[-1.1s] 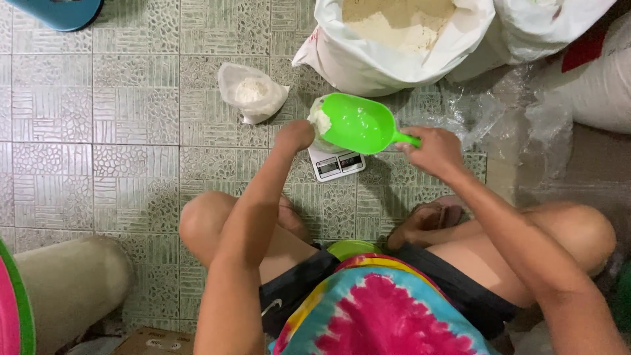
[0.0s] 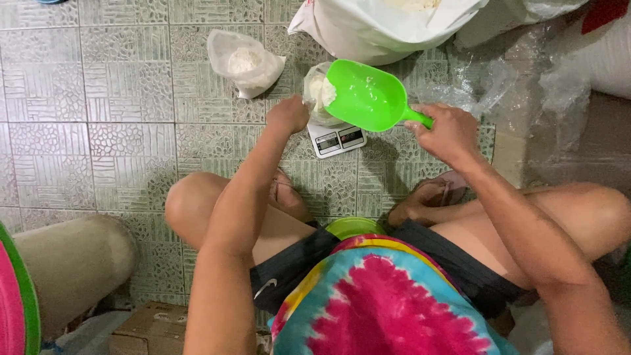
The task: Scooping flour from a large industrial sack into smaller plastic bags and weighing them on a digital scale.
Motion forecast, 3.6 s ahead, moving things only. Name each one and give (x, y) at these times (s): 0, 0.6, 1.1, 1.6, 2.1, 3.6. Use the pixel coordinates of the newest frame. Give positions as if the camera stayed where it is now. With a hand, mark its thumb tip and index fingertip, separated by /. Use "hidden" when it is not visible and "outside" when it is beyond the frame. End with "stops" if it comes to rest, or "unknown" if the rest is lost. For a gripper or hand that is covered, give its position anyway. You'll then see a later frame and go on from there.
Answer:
green plastic scoop: (369, 97) (347, 103) (370, 98) (369, 97) (371, 98) outside
left hand: (305, 105)/(297, 109) (307, 110)/(310, 109) (307, 103)/(298, 107) stops
right hand: (410, 126)/(413, 112) (382, 123)/(381, 112) (414, 126)/(414, 113) (412, 128)/(413, 113) (415, 131)/(416, 117) (498, 41)/(512, 22)

